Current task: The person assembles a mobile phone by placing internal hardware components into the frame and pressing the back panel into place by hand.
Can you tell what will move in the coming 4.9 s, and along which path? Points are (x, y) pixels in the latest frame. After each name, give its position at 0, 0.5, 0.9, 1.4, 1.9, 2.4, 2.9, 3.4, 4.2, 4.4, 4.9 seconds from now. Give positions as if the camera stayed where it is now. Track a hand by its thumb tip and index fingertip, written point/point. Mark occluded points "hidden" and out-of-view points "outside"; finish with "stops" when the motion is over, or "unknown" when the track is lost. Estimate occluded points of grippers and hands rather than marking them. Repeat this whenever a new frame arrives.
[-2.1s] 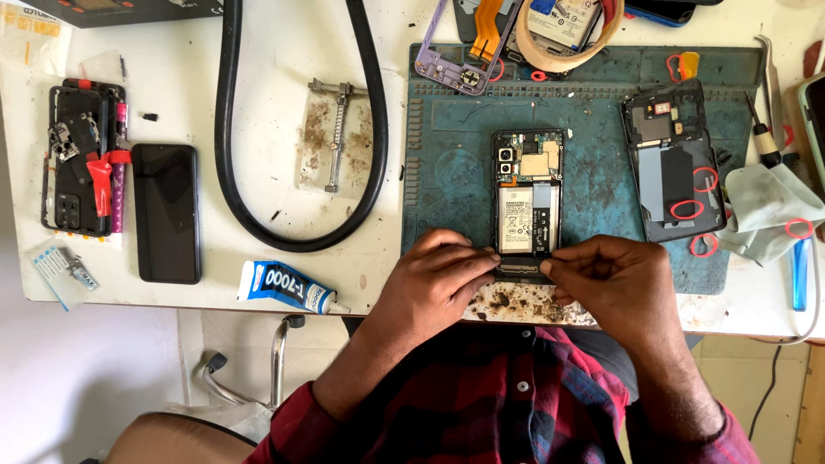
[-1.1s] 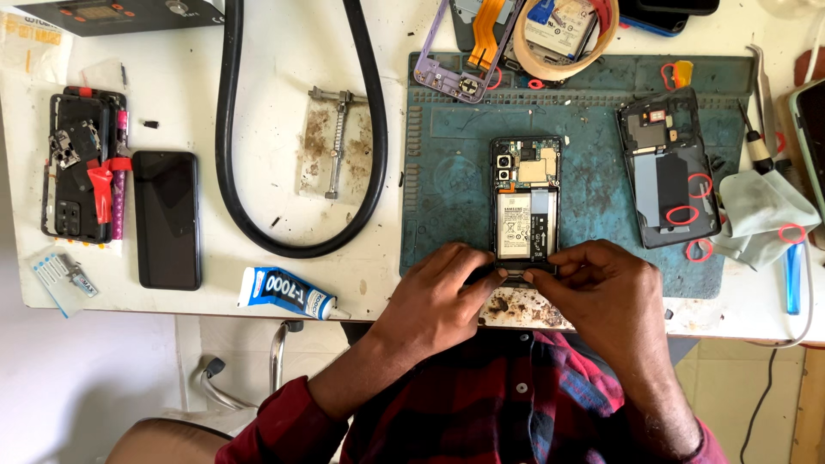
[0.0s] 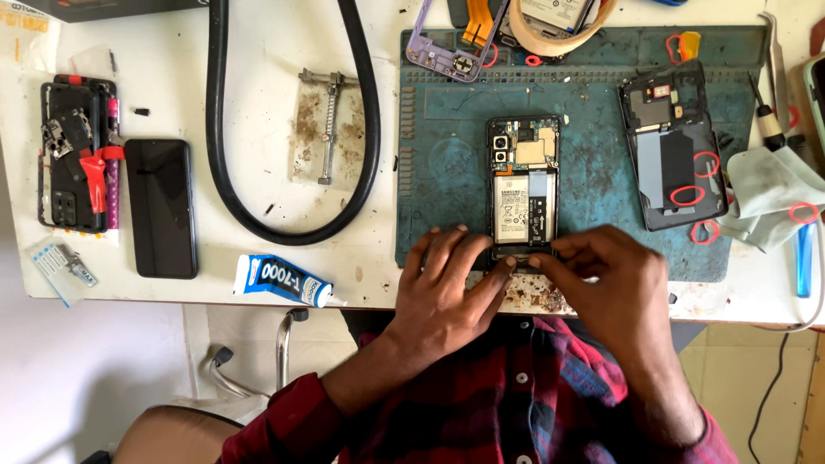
small black speaker module: (521, 255) (525, 258) (519, 261) (519, 261) (515, 258) (519, 258) (518, 259) (514, 258) (533, 255) (584, 237) (600, 214)
left hand: (504, 282)/(507, 260) (504, 279)/(502, 265) (503, 282)/(502, 267) (496, 280)/(483, 266) (491, 270)/(487, 260) (491, 280)/(503, 257) (491, 275)/(488, 254) (486, 270)/(478, 254) (422, 210)/(444, 177) (479, 248)/(502, 165) (484, 243)/(495, 157)
right hand: (541, 260)/(561, 245) (551, 277)/(554, 254) (556, 293)/(544, 258) (560, 296)/(546, 260) (566, 288)/(541, 261) (560, 279)/(537, 253) (555, 272)/(557, 251) (566, 286)/(554, 250) (500, 260)/(575, 179) (555, 265)/(577, 167) (636, 215)/(656, 166)

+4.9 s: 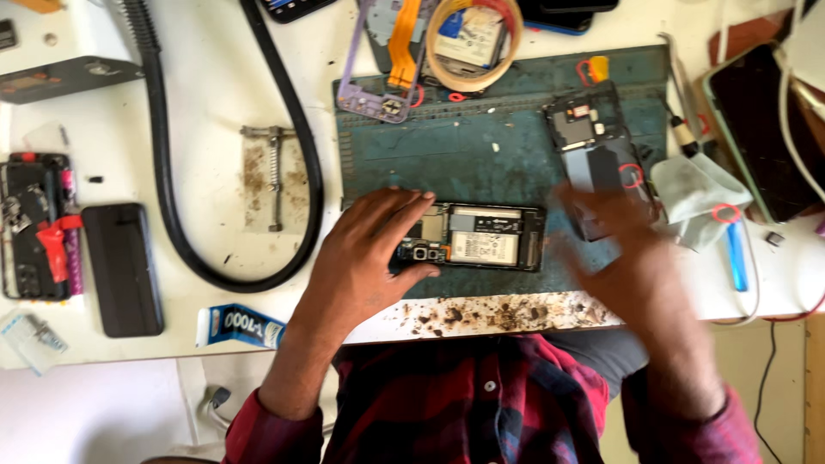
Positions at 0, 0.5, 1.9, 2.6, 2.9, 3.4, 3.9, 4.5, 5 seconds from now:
black inner cover plate with charging coil sheet: (593, 151) (593, 151) (603, 153) (456, 221) (459, 228) (458, 242) (466, 253) (473, 248) (473, 243)
black and cream precision screwdriver: (682, 133) (666, 151) (670, 191) (631, 182) (616, 179) (591, 174) stops
small black speaker module: (531, 240) (526, 255) (519, 281) (519, 281) (519, 281) hidden hidden hidden hidden
left hand: (435, 275)/(430, 196) (486, 289)/(493, 216) (393, 231)/(387, 173) (421, 219)/(422, 195) (424, 227)/(422, 195) (425, 234)/(419, 204) (450, 284)/(449, 261) (435, 276)/(427, 239) (417, 258)/(426, 242)
right hand: (572, 234)/(579, 188) (672, 160)/(683, 141) (616, 188)/(644, 188) (506, 246)/(525, 209) (517, 231)/(529, 189) (464, 283)/(461, 251) (466, 282)/(478, 236) (479, 285)/(467, 271) (476, 278)/(468, 253)

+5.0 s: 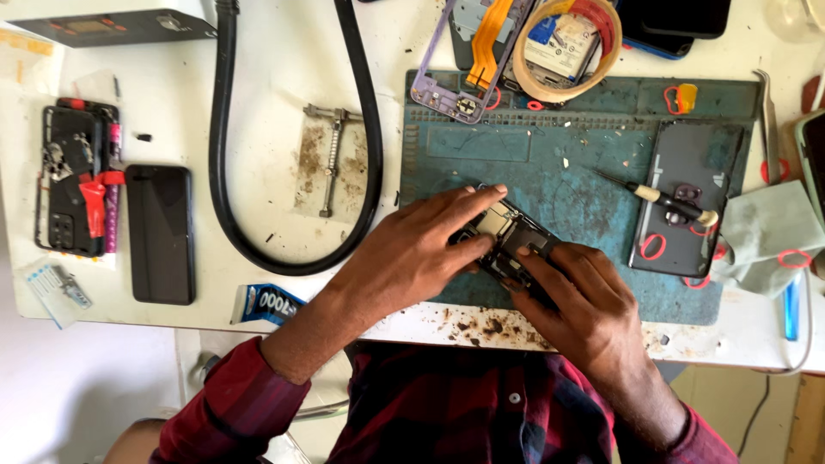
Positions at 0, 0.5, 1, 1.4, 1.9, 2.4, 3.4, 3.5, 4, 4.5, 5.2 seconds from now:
left hand: (466, 259)/(478, 244) (472, 259)/(485, 242) (470, 252)/(466, 239) (474, 254)/(459, 246) (480, 257)/(466, 252) (473, 264)/(452, 260) (470, 271)/(465, 239) (471, 268)/(464, 236) (462, 253)/(453, 242) (464, 268)/(463, 238) (474, 255)/(471, 238)
right hand: (522, 289)/(522, 264) (517, 288)/(522, 254) (512, 299)/(550, 235) (508, 297)/(537, 228) (510, 293)/(545, 229) (515, 292)/(548, 229) (538, 248)/(531, 225) (542, 250)/(536, 228) (545, 252)/(541, 231) (546, 255)/(543, 232) (548, 256)/(548, 234)

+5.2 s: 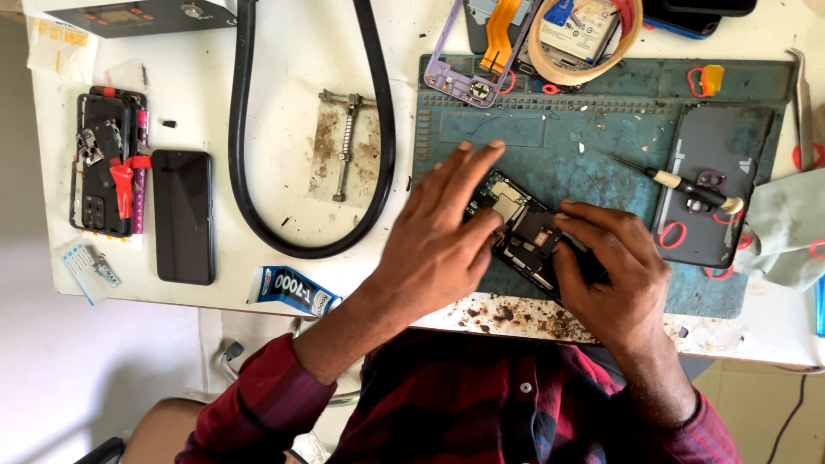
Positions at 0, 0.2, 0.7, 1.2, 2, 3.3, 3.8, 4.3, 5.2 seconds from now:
left hand: (488, 241)/(486, 224) (496, 239)/(488, 219) (494, 234)/(489, 209) (483, 247)/(475, 229) (487, 255)/(488, 237) (502, 221)/(500, 217) (485, 230)/(503, 232) (475, 233)/(501, 226) (457, 232)/(488, 224)

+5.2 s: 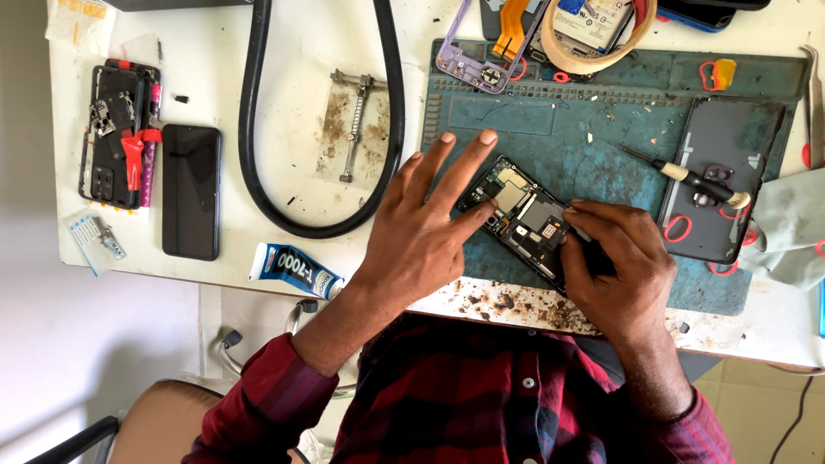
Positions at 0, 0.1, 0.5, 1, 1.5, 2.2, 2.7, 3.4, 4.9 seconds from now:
black inner cover plate with charging coil sheet: (550, 233) (550, 235) (552, 236) (552, 239) (552, 239) (555, 232) (523, 218) (526, 220) (516, 225)
left hand: (457, 222)/(488, 215) (458, 216)/(491, 213) (453, 222)/(490, 215) (451, 220)/(489, 214) (448, 212)/(479, 205) (446, 216)/(476, 206) (455, 217)/(456, 193) (471, 205)/(468, 195) (492, 252)/(473, 226)
right hand: (572, 237)/(570, 215) (573, 237)/(570, 215) (574, 236)/(572, 214) (576, 238)/(572, 216) (578, 237)/(573, 214) (571, 230)/(563, 205) (511, 189)/(520, 151) (505, 191)/(511, 154) (532, 213)/(490, 191)

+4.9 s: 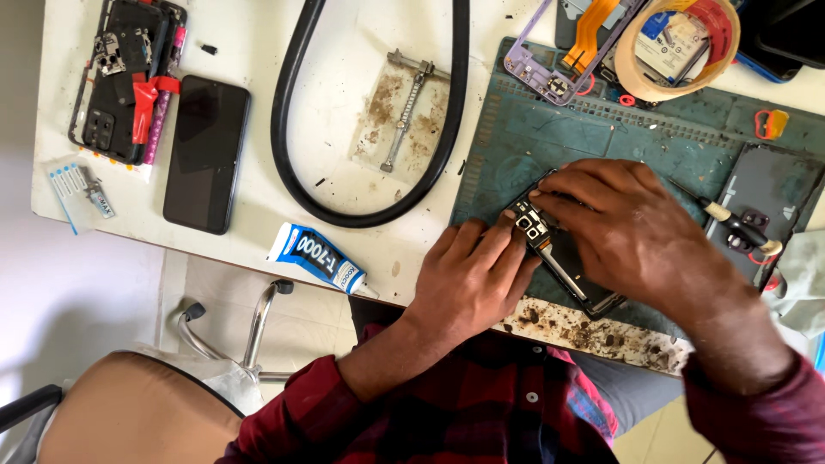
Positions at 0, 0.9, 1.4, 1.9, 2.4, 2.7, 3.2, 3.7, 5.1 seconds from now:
opened smartphone with exposed battery: (567, 242) (572, 245) (572, 242) (569, 239) (565, 231) (571, 238) (567, 240) (587, 223) (682, 329)
black inner cover plate with charging coil sheet: (562, 237) (568, 229) (574, 234) (571, 225) (567, 224) (571, 230) (566, 231) (588, 218) (705, 325)
small black speaker module: (607, 304) hidden hidden hidden hidden hidden hidden hidden (634, 405)
left hand: (531, 261)/(518, 232) (520, 231)/(519, 206) (558, 218)/(562, 187) (553, 217)/(552, 189) (552, 214)/(551, 188) (554, 209)/(552, 187) (552, 207)/(550, 183) (595, 206)/(576, 173) (682, 329)/(709, 256)
right hand: (577, 227)/(540, 200) (541, 268)/(542, 200) (553, 264)/(577, 205) (556, 252)/(571, 180) (545, 267)/(578, 177) (556, 270)/(596, 209) (546, 274)/(593, 198) (570, 256)/(639, 190) (773, 276)/(784, 253)

